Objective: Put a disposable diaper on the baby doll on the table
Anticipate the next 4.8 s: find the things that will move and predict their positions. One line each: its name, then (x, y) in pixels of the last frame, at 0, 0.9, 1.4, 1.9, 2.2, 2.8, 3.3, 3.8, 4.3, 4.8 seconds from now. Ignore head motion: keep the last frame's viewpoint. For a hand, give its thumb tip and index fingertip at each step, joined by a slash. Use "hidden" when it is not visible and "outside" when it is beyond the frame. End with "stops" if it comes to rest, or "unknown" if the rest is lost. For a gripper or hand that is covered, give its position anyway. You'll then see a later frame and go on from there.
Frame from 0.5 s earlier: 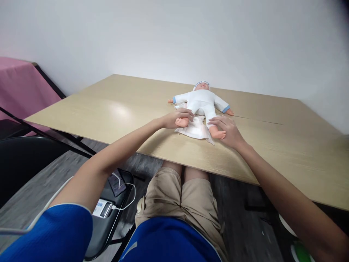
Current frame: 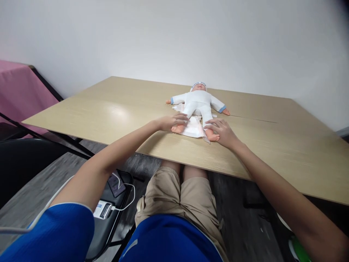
white disposable diaper: (194, 123) (194, 123) (193, 122) (193, 122) (195, 119) (196, 105) (195, 109) (196, 116) stops
left hand: (177, 130)/(187, 128) (175, 126)/(185, 127) (176, 126)/(183, 128) (182, 127)/(187, 126) (187, 128)/(188, 120) (191, 96)/(188, 101) unknown
right hand: (212, 133)/(204, 130) (198, 135)/(198, 127) (203, 131)/(199, 127) (204, 127)/(201, 126) (205, 121)/(202, 121) (206, 97)/(207, 101) (204, 101)/(203, 102) (213, 112)/(215, 116) (213, 122)/(219, 126) (206, 103)/(212, 109)

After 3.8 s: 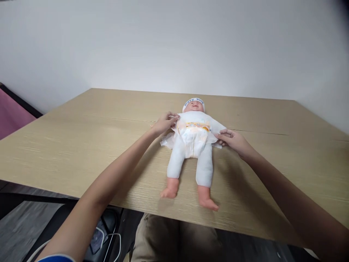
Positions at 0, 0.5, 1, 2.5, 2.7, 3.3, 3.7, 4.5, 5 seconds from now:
left hand: (180, 116)/(178, 119) (212, 135)/(208, 126) (210, 139)/(208, 125) (174, 134)/(168, 135) (171, 135)/(167, 134) (171, 147)/(165, 141) (167, 146)/(160, 145) (191, 126)/(183, 130) (184, 124)/(180, 123)
right hand: (213, 135)/(216, 136) (214, 144)/(223, 148) (203, 125)/(212, 131) (177, 130)/(189, 131) (177, 133)/(188, 129) (176, 134)/(188, 130) (178, 135)/(188, 129) (181, 132)/(190, 134) (188, 125)/(195, 132)

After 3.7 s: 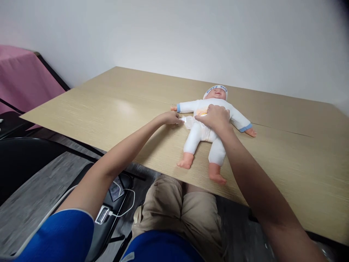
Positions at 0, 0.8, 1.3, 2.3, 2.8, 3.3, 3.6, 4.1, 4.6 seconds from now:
white disposable diaper: (205, 126) (208, 125) (207, 124) (212, 126) stops
left hand: (184, 125)/(177, 123) (210, 109)/(203, 111) (204, 106)/(200, 106) (206, 137)/(200, 133) (208, 139)/(202, 138) (208, 138)/(202, 131) (206, 137)/(197, 126) (206, 138)/(199, 134) (207, 129)/(198, 132)
right hand: (196, 117)/(206, 113) (200, 114)/(208, 117) (208, 108)/(213, 115) (214, 140)/(217, 140) (210, 142)/(212, 139) (210, 138)/(220, 135) (214, 137)/(226, 136) (214, 138)/(218, 141) (218, 135)/(222, 140)

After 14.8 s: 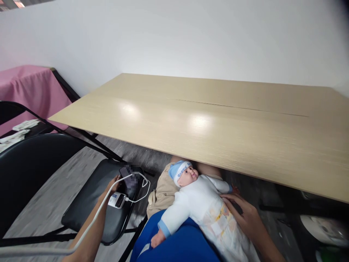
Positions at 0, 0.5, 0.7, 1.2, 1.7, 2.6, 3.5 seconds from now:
white disposable diaper: (222, 229) (222, 229) (222, 229) (221, 228) (224, 233) (229, 232) (227, 241)
right hand: (225, 202)/(221, 198) (233, 199)/(230, 194) (233, 199)/(232, 195) (216, 217)/(225, 223) (221, 223)/(229, 232) (210, 249)/(208, 244) (224, 227)/(224, 216)

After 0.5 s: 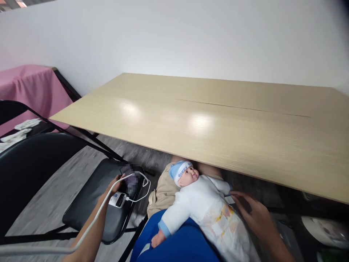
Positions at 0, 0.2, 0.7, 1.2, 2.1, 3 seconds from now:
white disposable diaper: (224, 229) (224, 229) (222, 228) (225, 233) (230, 232) (228, 242)
right hand: (234, 200)/(231, 195) (234, 199)/(233, 196) (217, 218)/(226, 224) (222, 223)/(229, 232) (210, 249)/(208, 245) (225, 227)/(224, 217)

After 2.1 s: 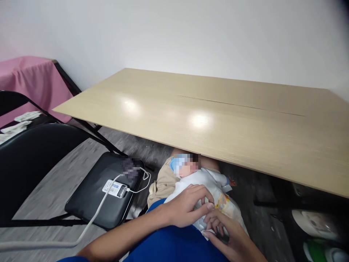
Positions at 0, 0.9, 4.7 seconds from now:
white disposable diaper: (225, 215) (223, 222) hidden
left hand: (214, 208)/(212, 208) (208, 248)/(208, 240) (243, 232)/(250, 219)
right hand: (206, 230)/(205, 227) (221, 209)/(220, 201) unknown

